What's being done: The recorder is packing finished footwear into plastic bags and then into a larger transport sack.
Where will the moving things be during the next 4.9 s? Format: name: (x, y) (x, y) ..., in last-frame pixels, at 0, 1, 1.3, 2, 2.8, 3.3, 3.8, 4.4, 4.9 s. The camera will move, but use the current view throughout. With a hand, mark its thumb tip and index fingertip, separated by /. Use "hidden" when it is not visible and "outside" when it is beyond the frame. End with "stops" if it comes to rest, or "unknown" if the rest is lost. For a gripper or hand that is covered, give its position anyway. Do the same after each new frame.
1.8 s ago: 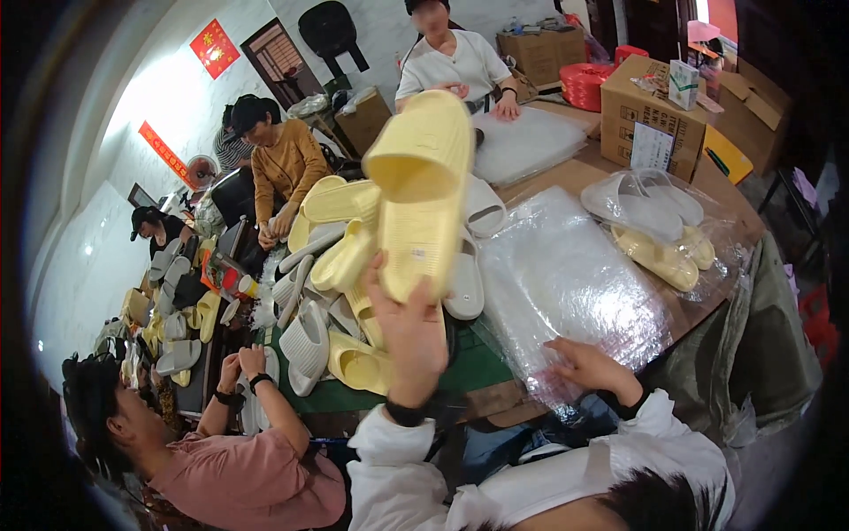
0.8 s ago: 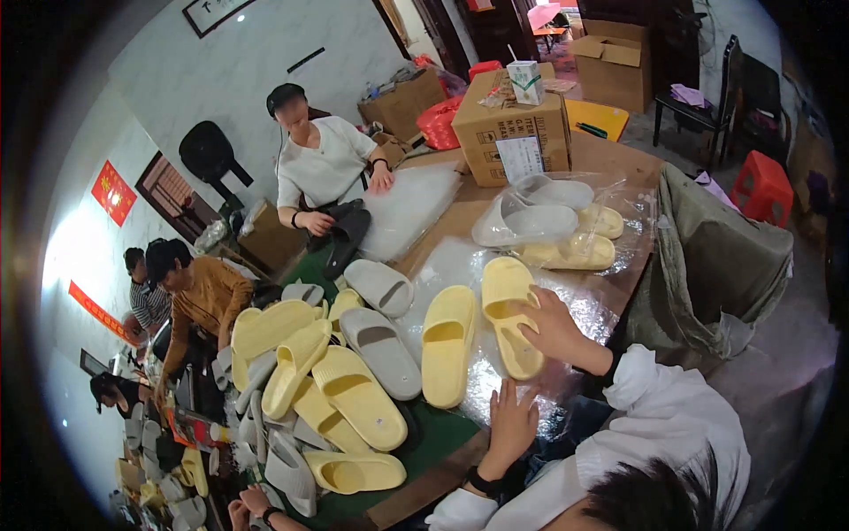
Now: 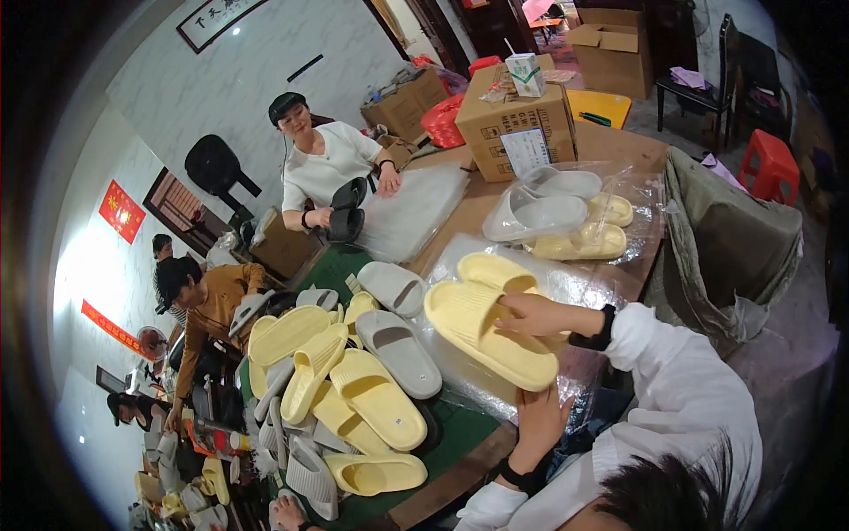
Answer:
pair of yellow slippers: (494, 319) (589, 374) (562, 355) (509, 339) (511, 337) (478, 337) stops
clear plastic bag: (511, 332) (502, 310) (498, 323) (482, 343) (507, 328) (508, 324) (498, 346) stops
yellow slipper: (378, 398) (378, 398) (378, 398) (378, 398) (378, 398) (378, 398) (378, 398) (379, 379) (351, 269)
left hand: (572, 400)/(559, 377) (534, 397)/(522, 362) (553, 391)/(549, 357) (589, 386)/(574, 351) (570, 389)/(557, 351) (542, 415)/(535, 384) (414, 466)/(364, 470) (367, 481)/(331, 487) (354, 485)/(330, 478)
right hand: (500, 324)/(500, 311) (634, 366)/(609, 354) (601, 352)/(590, 332) (522, 346)/(500, 340) (557, 337)/(543, 328) (583, 359)/(562, 337) (417, 374)/(402, 366) (381, 376)/(385, 373) (354, 313)/(346, 316)

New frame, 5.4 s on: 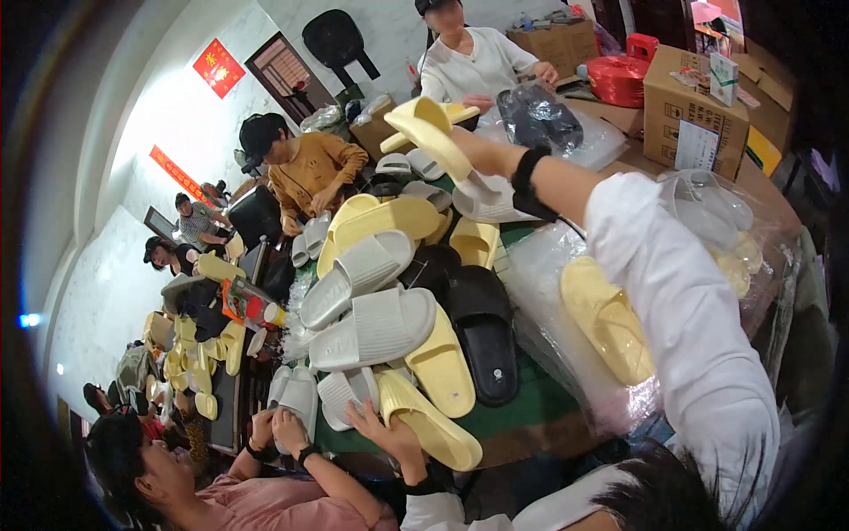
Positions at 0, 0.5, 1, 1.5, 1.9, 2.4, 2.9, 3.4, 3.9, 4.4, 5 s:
pair of yellow slippers: (608, 319) (608, 319) (608, 319) (608, 319) (608, 319) (608, 319) (608, 319) (624, 316) (636, 314) (646, 315) (658, 320)
clear plastic bag: (590, 319) (590, 319) (590, 319) (590, 319) (590, 319) (590, 319) (590, 319) (590, 319) (632, 324) (645, 319) (656, 330)
yellow slipper: (427, 135) (433, 214) (444, 219) (444, 219) hidden hidden hidden hidden hidden hidden hidden
yellow slipper: (427, 421) (425, 429) (450, 404) (543, 409) (524, 328) (460, 187) (468, 201) (464, 206) (465, 197) stops
gray ribbed slipper: (348, 396) (347, 405) (367, 367) (442, 346) (423, 258) (398, 139) (420, 156) stops
left hand: (390, 420)/(368, 398) (389, 431)/(368, 412) (400, 406)/(378, 383) (491, 389)/(471, 356) (478, 312)/(461, 267) (469, 333)/(447, 308) (482, 342)/(467, 314) (498, 347)/(487, 318) (617, 380)/(616, 365) (636, 399)/(637, 369) (635, 362)/(623, 368)
right hand: (432, 160)/(429, 157) (435, 243)/(441, 239) (450, 321)/(460, 307) (481, 347)/(485, 319) (468, 251)/(469, 220) (426, 126)/(441, 101) (446, 170)/(456, 144) (469, 201)/(463, 166) (652, 287)/(626, 257) (675, 316)/(679, 285) (647, 370)/(662, 330)

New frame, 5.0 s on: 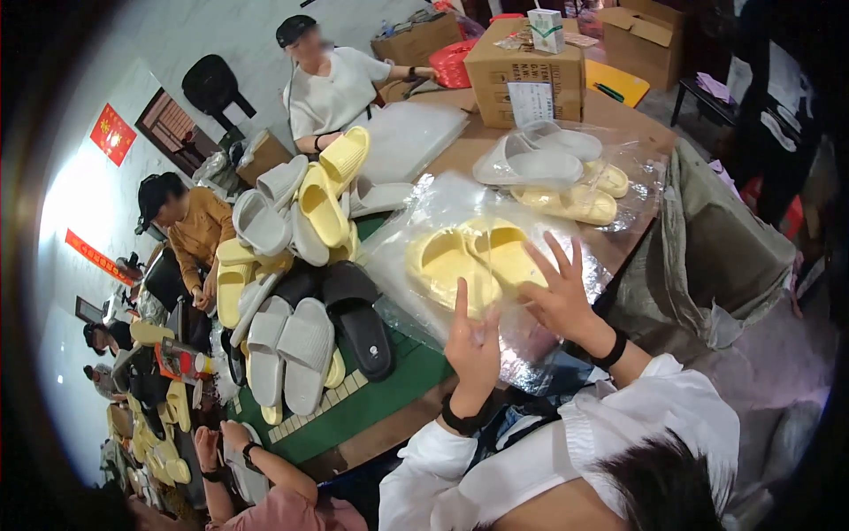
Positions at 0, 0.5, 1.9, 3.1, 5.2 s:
pair of yellow slippers: (478, 263) (508, 262) (584, 117) (770, 242) hidden
clear plastic bag: (478, 272) (510, 276) (585, 126) (776, 238) hidden
bagged pair of gray slippers: (537, 154) (537, 154) (537, 154) (737, 266) hidden
bagged pair of yellow slippers: (574, 195) (574, 195) (574, 195) (747, 321) hidden
left hand: (495, 310)/(484, 318) (527, 344)/(512, 332) (684, 320)/(690, 306) (680, 315)/(698, 299) (323, 269)/(312, 271)
right hand: (519, 314)/(515, 273) (534, 280)/(520, 270) (589, 138)/(583, 123) (794, 297)/(797, 284) (564, 282)/(560, 272)

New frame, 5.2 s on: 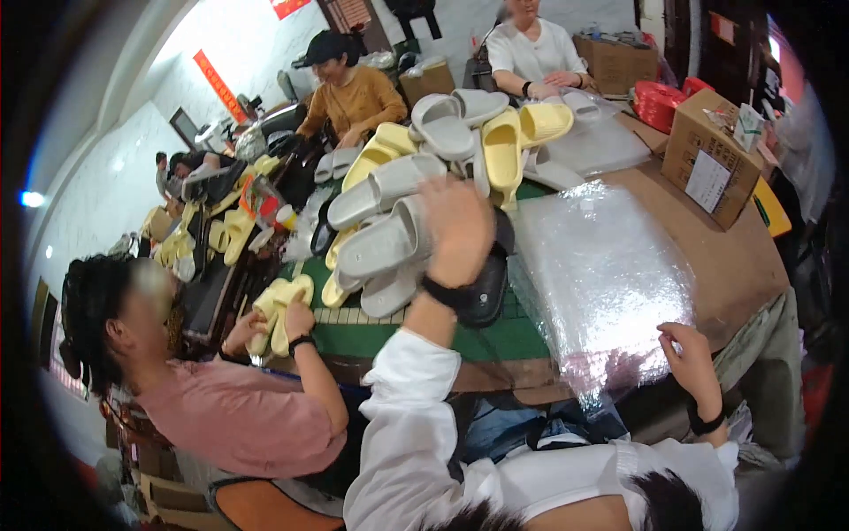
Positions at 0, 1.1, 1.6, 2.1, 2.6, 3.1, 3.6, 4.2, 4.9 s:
pair of gray slippers: (387, 216) (583, 273) (605, 276) (603, 270) (590, 270) (630, 324) (635, 370) (697, 373) (630, 397)
left hand: (481, 200)/(467, 197) (574, 278)/(562, 247) (587, 351)/(585, 343) (571, 354)/(575, 343) (578, 368)/(590, 354) (586, 366)/(603, 344) (591, 362)/(594, 346) (583, 354)/(589, 346) (572, 316)/(571, 310)
right hand: (667, 336)/(668, 326) (627, 319)/(648, 264) (651, 278)/(644, 263) (590, 288)/(582, 271) (572, 266)/(581, 259) (638, 351)/(636, 313) (651, 399)/(645, 367) (708, 405)/(709, 378) (663, 433)/(650, 409)

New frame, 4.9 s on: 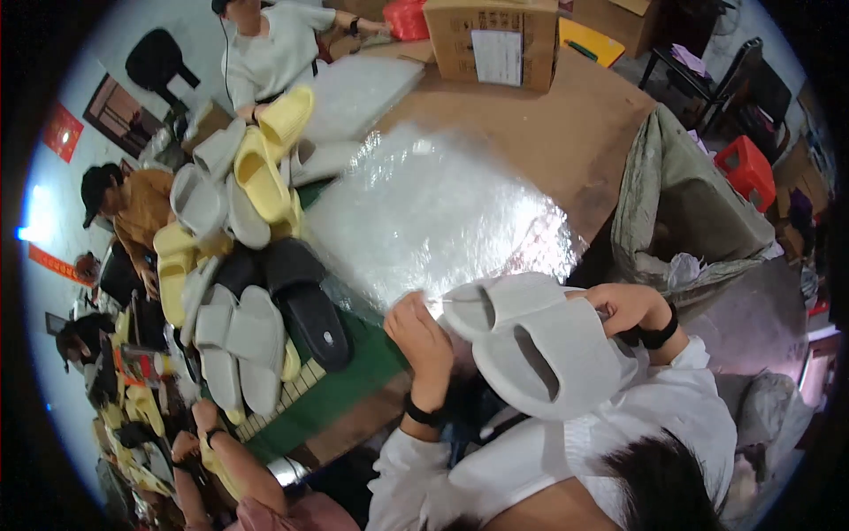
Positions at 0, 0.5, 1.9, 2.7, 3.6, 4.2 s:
pair of gray slippers: (537, 342) (528, 331) (601, 257) (534, 314) (533, 313) (531, 295)
clear plastic bag: (431, 226) (471, 219) (444, 238) (468, 237) (476, 242) (459, 239)
left hand: (420, 304)/(417, 297) (471, 325)/(448, 291) (471, 333)/(470, 325) (490, 338)/(478, 310) (457, 334)/(426, 298) (435, 333)/(410, 299)
right hand: (599, 352)/(567, 340) (566, 335)/(540, 317) (631, 264)/(620, 247) (576, 325)/(552, 307) (546, 318)/(535, 310) (560, 315)/(556, 308)

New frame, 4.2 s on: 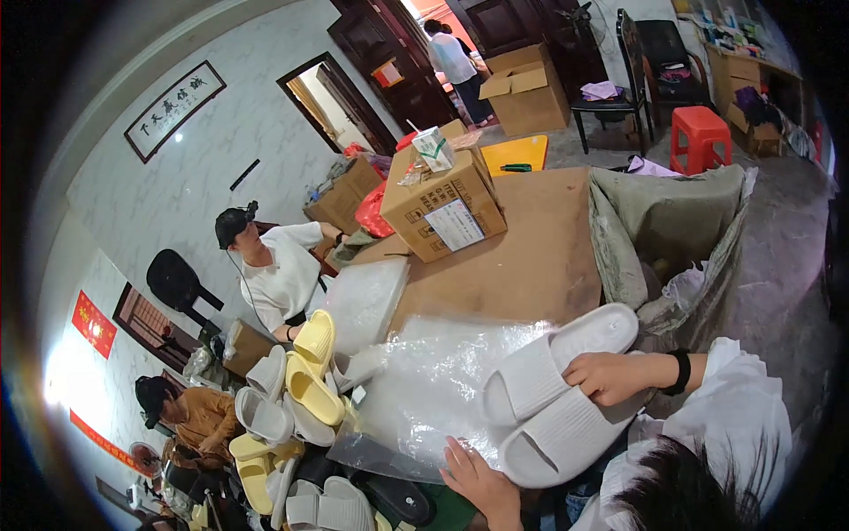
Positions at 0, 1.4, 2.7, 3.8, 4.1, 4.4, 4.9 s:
pair of gray slippers: (560, 398) (533, 384) (532, 399) (510, 368) (499, 362) (499, 362) (482, 387)
clear plastic bag: (444, 396) (441, 390) (463, 382) (456, 394) stops
left hand: (494, 462)/(462, 444) (536, 457)/(531, 426) (518, 449)/(475, 451) (519, 442)/(486, 415) (523, 443)/(494, 412) (527, 439)/(499, 413) (526, 442)/(493, 420)
right hand: (591, 400)/(585, 396) (566, 419)/(559, 407) (557, 416)/(550, 405) (529, 373)/(526, 355) (515, 371)/(513, 353) (509, 376)/(497, 354) (573, 431)/(533, 414)

